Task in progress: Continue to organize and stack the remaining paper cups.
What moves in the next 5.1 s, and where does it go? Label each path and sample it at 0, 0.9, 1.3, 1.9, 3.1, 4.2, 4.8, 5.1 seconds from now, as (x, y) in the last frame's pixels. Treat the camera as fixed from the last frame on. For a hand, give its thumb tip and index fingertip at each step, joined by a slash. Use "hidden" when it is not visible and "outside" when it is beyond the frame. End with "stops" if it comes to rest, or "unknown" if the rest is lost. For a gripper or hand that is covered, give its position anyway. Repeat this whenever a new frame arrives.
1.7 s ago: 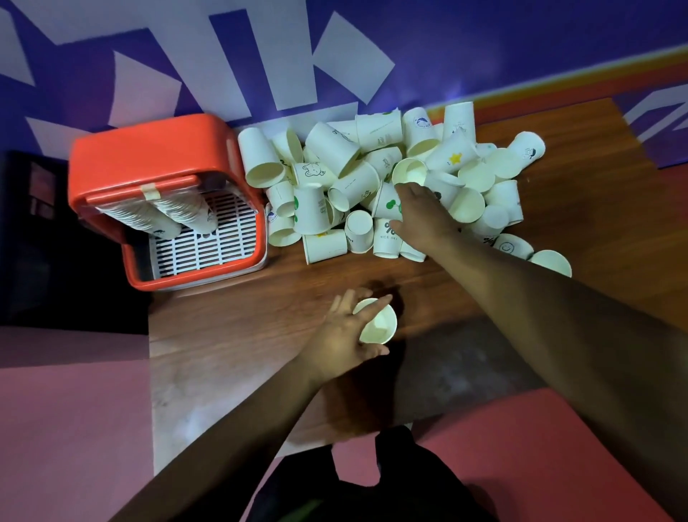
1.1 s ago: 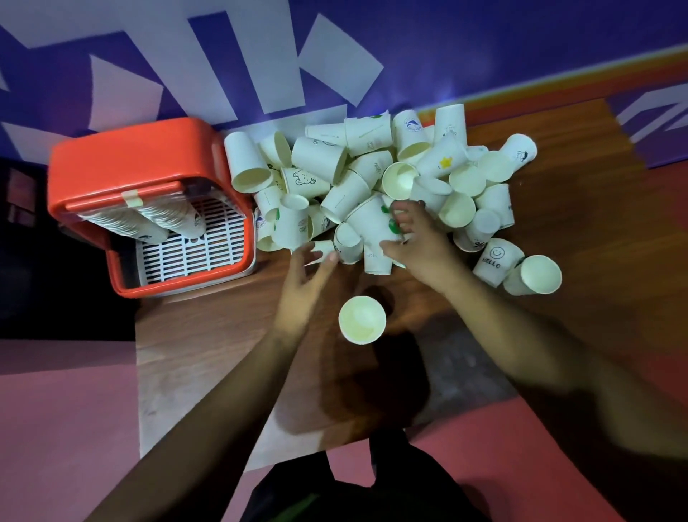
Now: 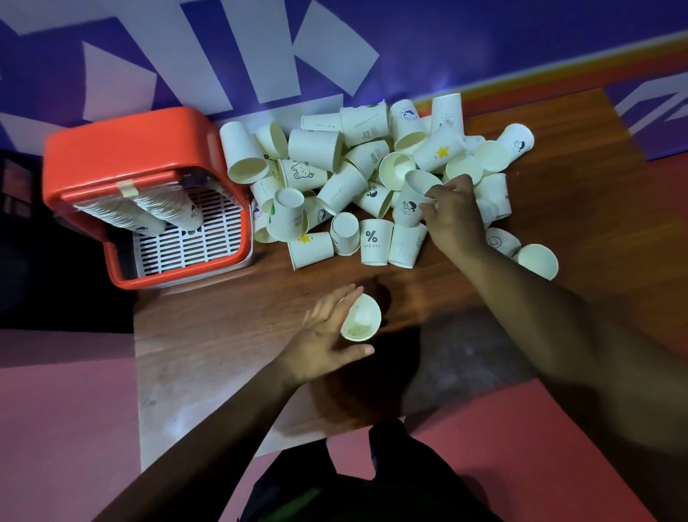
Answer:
stack of white paper cups: (359, 317) (356, 318) (355, 315) (353, 320) (354, 328) (352, 323) (328, 315) (332, 308)
white paper cup with small drawing: (415, 198) (355, 315) hidden hidden hidden hidden hidden hidden
paper cup with green tree print: (286, 213) (290, 208) (279, 223) (335, 268) hidden hidden hidden hidden
paper cup with yellow star: (311, 250) (311, 250) (311, 250) (311, 250) (339, 278) (267, 295) (276, 294) hidden
left hand: (372, 347)/(362, 288) (302, 224)/(284, 194) (285, 235)/(281, 226) (320, 261)/(325, 241) (348, 291)/(334, 265) (267, 295)/(267, 289) (298, 298)/(281, 280) (317, 314)/(313, 299)
right hand: (425, 205)/(431, 203) (352, 345)/(355, 284) (342, 339)/(356, 277) (361, 240)/(360, 238) (365, 343)/(366, 298) (350, 353)/(373, 313) (328, 328)/(347, 296) (363, 249)/(363, 263)

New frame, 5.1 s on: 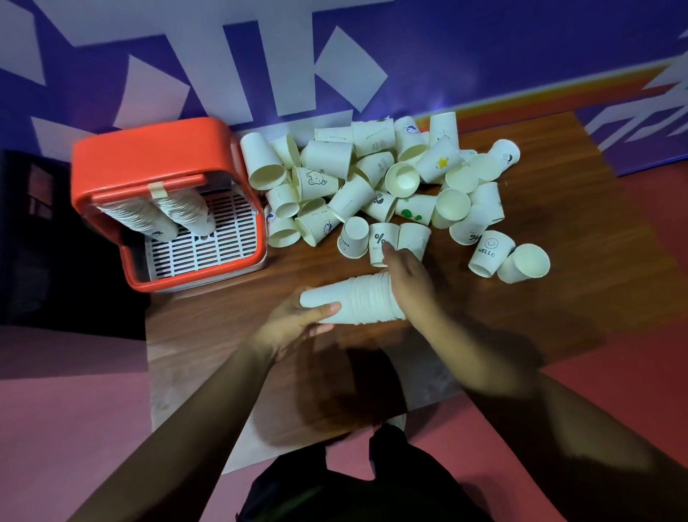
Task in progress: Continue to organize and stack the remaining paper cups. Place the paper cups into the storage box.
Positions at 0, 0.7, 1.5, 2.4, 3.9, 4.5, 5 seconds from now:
stack of white paper cups: (355, 300) (348, 265) (339, 257) (233, 229) (227, 204) stops
white paper cup with faint lettering: (414, 239) (413, 243) (400, 204) hidden hidden hidden hidden
left hand: (341, 305)/(331, 295) (345, 298)/(332, 277) (337, 294)/(320, 270) (230, 273)/(214, 239) (213, 243)/(218, 216) (217, 235)/(217, 213) (224, 249)/(229, 241)
right hand: (384, 244)/(381, 259) (410, 235)/(429, 246) (393, 206)/(410, 188) (234, 249)/(253, 207) (229, 226)/(236, 216) (230, 212)/(244, 205) (299, 232)/(305, 220)

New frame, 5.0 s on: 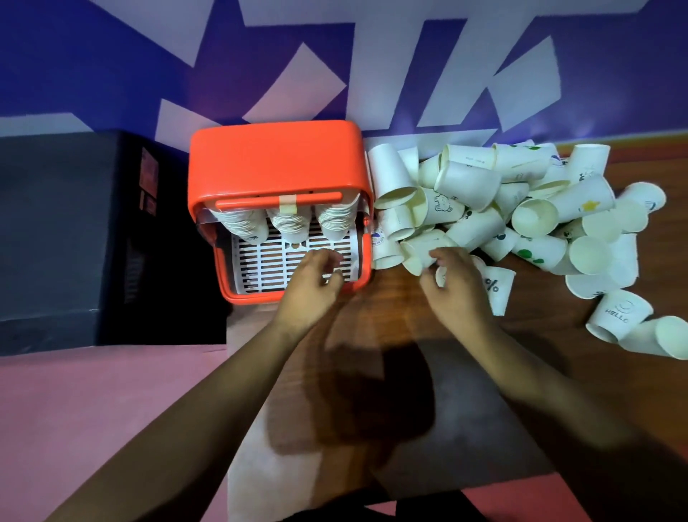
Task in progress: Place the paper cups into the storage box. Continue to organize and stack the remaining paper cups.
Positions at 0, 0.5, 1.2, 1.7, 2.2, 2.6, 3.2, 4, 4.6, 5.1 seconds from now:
white paper cup with black lettering: (445, 276) (464, 276) (471, 317) (496, 347) (489, 367) (479, 361) (485, 371) stops
paper cup with percent sign: (497, 290) (493, 291) (542, 328) (561, 317) (489, 352) (476, 356) hidden hidden hidden hidden
white paper cup with small dark mark: (475, 229) (475, 229) (475, 229) (475, 229) (475, 229) (475, 229) (470, 257) (453, 263) (457, 289) (498, 350)
white paper cup: (534, 217) (534, 217) (534, 217) (534, 217) (534, 217) (534, 217) (534, 217) (531, 215) (527, 220) (576, 261)
left hand: (335, 274)/(342, 265) (474, 289)/(458, 257) (476, 325)/(465, 319) (502, 379)/(485, 342) (491, 382)/(472, 337) (446, 383)/(446, 343) (475, 254)/(478, 265) (480, 263)/(454, 236) (487, 291)/(450, 260) (527, 388)/(507, 325)
right hand: (428, 270)/(434, 256) (500, 285)/(522, 283) (545, 329)/(550, 315) (574, 329)/(568, 292) (506, 380)/(505, 339) (498, 376)/(497, 338) (513, 236)/(483, 250) (519, 222)/(545, 218) (557, 215)/(564, 210) (616, 257)/(616, 263)

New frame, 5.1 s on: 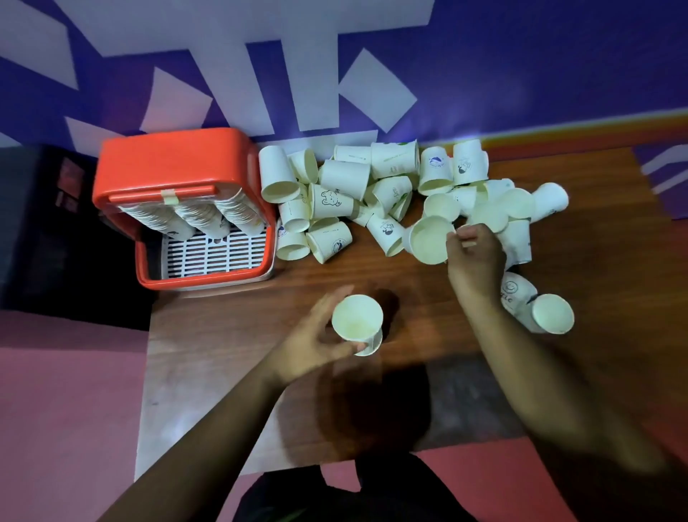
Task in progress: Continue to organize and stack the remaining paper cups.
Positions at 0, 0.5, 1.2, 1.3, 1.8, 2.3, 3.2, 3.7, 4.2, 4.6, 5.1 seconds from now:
white paper cup with small dark mark: (357, 320) (366, 336) hidden hidden hidden hidden hidden hidden hidden hidden hidden
white paper cup: (429, 240) (413, 324) (362, 343) (358, 347) hidden hidden hidden hidden hidden hidden hidden
paper cup with HELLO smiley: (516, 291) (516, 291) (516, 291) (516, 291) (516, 291) (509, 297) (469, 291) (341, 334) (363, 345) hidden hidden
white paper cup: (548, 314) (548, 314) (548, 314) (548, 314) (548, 314) (549, 310) (566, 313) (451, 327) (439, 335) (377, 348) (366, 354)
left hand: (362, 348)/(356, 295) (381, 369)/(359, 299) (350, 368)/(349, 318) (347, 366)/(348, 319) (389, 326)/(385, 310) (511, 310)/(499, 304) (513, 311)/(488, 266) (378, 370)/(330, 315) (379, 388)/(358, 323) (353, 365)/(348, 324) (361, 366)/(359, 327)
right hand: (452, 233)/(454, 238) (437, 316)/(433, 312) (369, 367)/(380, 328) (368, 368)/(378, 331) (475, 346)/(488, 325) (540, 323)/(572, 289) (559, 322)/(584, 291) (444, 337)/(467, 307) (431, 342)/(456, 312) (367, 373)/(380, 318) (372, 380)/(385, 321)

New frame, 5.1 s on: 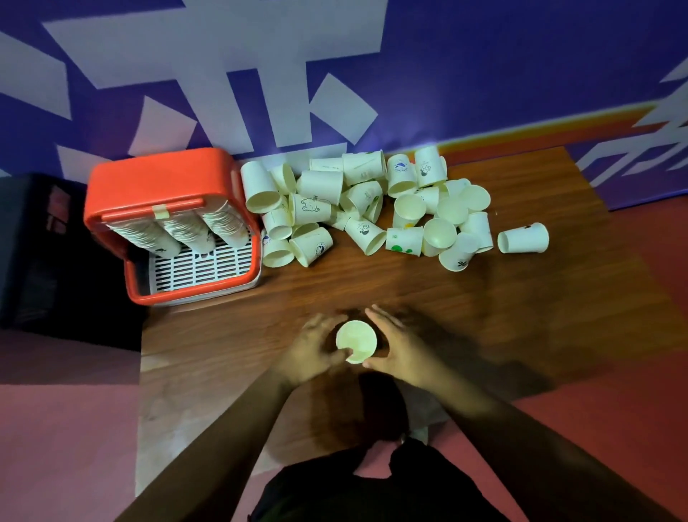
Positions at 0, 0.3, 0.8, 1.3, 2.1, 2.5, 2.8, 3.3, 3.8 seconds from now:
paper cup with percent sign: (459, 252) (459, 252) (461, 252) (460, 260) (335, 276) (284, 309) (312, 320) (366, 319) (361, 345)
paper cup with dark blue drawing: (523, 239) (523, 239) (527, 240) (513, 241) (441, 283) (360, 335) (358, 346) hidden hidden
left hand: (352, 349)/(347, 317) (390, 286)/(385, 271) (479, 255)/(472, 224) (469, 257)/(477, 234) (365, 295)/(354, 273) (305, 338)/(292, 317) (325, 354)/(306, 320) (359, 331)/(358, 305) (356, 372)/(347, 329)
right hand: (363, 362)/(369, 308) (476, 287)/(488, 268) (541, 234)/(566, 235) (540, 237)/(539, 240) (455, 292)/(458, 279) (361, 360)/(357, 304) (352, 333)/(361, 295) (372, 328)/(379, 298) (369, 376)/(371, 328)

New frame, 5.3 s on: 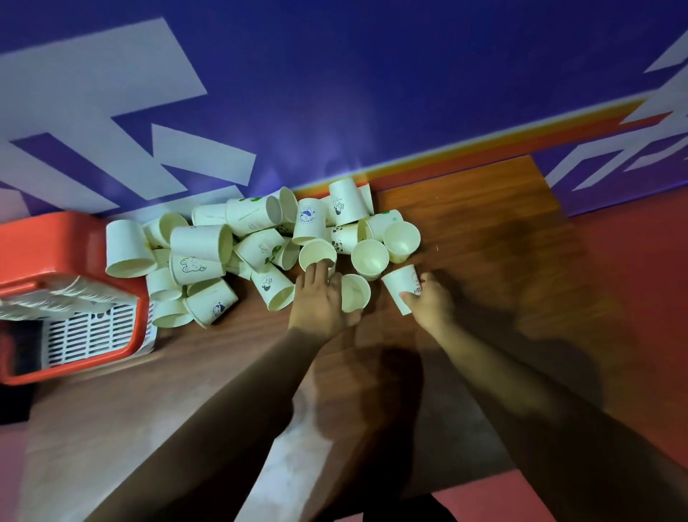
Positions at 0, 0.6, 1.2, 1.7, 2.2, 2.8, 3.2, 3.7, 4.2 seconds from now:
white paper cup: (353, 293) (223, 336) (215, 458) hidden hidden hidden hidden hidden hidden
plain white paper cup: (402, 288) (322, 367) (284, 426) (216, 462) (209, 453) (229, 452) hidden hidden hidden
paper cup with green dots: (314, 296) (314, 296) (314, 296) (314, 296) (314, 296) (314, 296) (314, 296) (320, 290) (292, 316)
left hand: (360, 315)/(331, 290) (234, 358)/(224, 329) (211, 498)/(205, 428) (181, 478)/(199, 431) (203, 484)/(201, 427) (214, 491)/(214, 425) (185, 361)/(179, 338) (181, 327)/(161, 294) (180, 305)/(163, 282)
right hand: (401, 293)/(422, 279) (320, 379)/(339, 355) (271, 446)/(308, 408) (216, 492)/(240, 426) (214, 465)/(219, 425) (233, 468)/(238, 422) (302, 330)/(320, 314) (311, 297)/(341, 296) (298, 325)/(305, 321)

